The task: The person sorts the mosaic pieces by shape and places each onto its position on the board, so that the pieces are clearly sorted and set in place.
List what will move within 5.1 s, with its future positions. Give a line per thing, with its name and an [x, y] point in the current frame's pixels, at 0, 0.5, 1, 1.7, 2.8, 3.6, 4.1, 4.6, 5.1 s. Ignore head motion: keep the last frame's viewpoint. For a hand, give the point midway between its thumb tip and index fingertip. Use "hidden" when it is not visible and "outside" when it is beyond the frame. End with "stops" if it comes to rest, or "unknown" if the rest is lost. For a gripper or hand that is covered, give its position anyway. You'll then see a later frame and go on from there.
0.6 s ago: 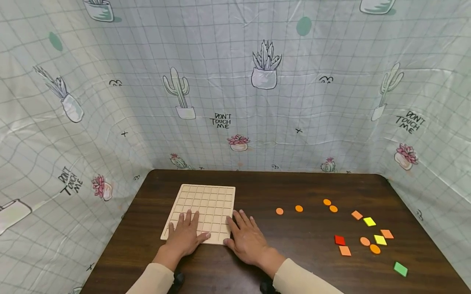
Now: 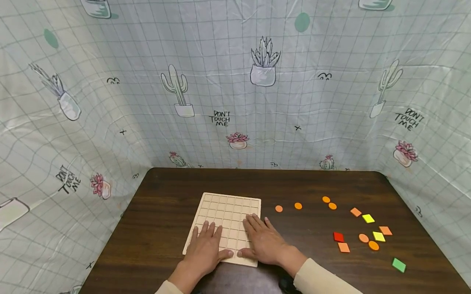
wooden grid board: [225, 227] [236, 241] [245, 250] [256, 253] [261, 251] stops
left hand: [229, 237] [216, 235] [219, 243] [226, 242] [231, 240] [231, 240] unknown

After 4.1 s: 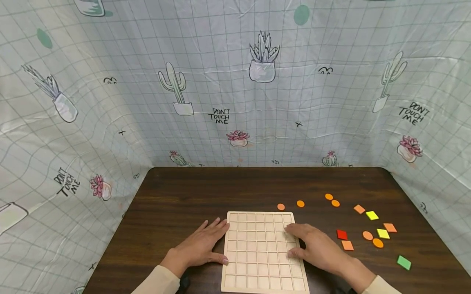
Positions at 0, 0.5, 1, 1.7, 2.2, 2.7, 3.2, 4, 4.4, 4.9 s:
light orange round piece: [280, 207] [280, 207] [280, 207] [281, 205] [281, 205] [277, 204] [271, 207] [266, 212] [263, 216] [261, 217]
right hand: [287, 238] [289, 203] [280, 201] [280, 202] [280, 203] [278, 203] [272, 206] [266, 210] [262, 214] [261, 216]

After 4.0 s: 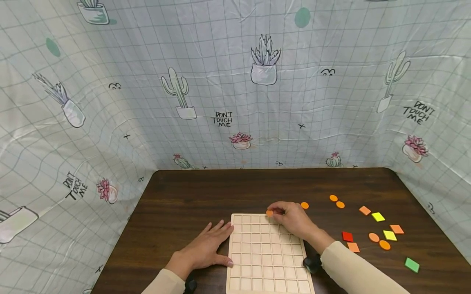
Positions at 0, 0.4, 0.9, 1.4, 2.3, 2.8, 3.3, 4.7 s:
right hand: [270, 211] [266, 216] [265, 217] [266, 218] [266, 218] [266, 218] [268, 213] [304, 201]

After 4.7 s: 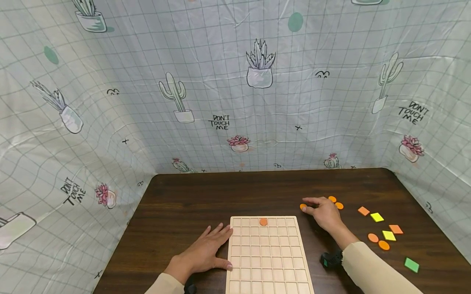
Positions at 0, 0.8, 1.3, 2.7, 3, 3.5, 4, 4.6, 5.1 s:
orange round piece: [303, 207] [303, 207] [303, 209] [287, 212] [281, 215] [273, 220] [267, 225] [266, 228] [265, 229]
right hand: [303, 203] [303, 206] [302, 208] [287, 210] [281, 214] [273, 218] [268, 222] [266, 225] [265, 229]

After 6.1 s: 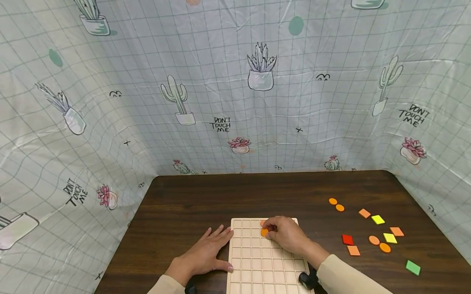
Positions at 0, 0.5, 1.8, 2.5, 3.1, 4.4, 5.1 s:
right hand: [265, 231] [265, 231] [264, 230] [272, 219] [284, 208] [335, 207] [339, 208]

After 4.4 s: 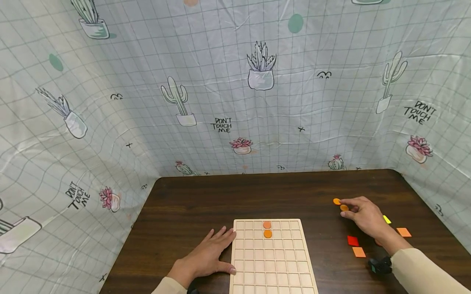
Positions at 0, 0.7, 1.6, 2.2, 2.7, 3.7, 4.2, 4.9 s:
orange round piece: [344, 207] [344, 208] [341, 212] [340, 211] [333, 213] [307, 219] [294, 224] [277, 235]
right hand: [339, 207] [343, 208] [341, 211] [340, 211] [332, 211] [307, 217] [295, 222] [279, 232]

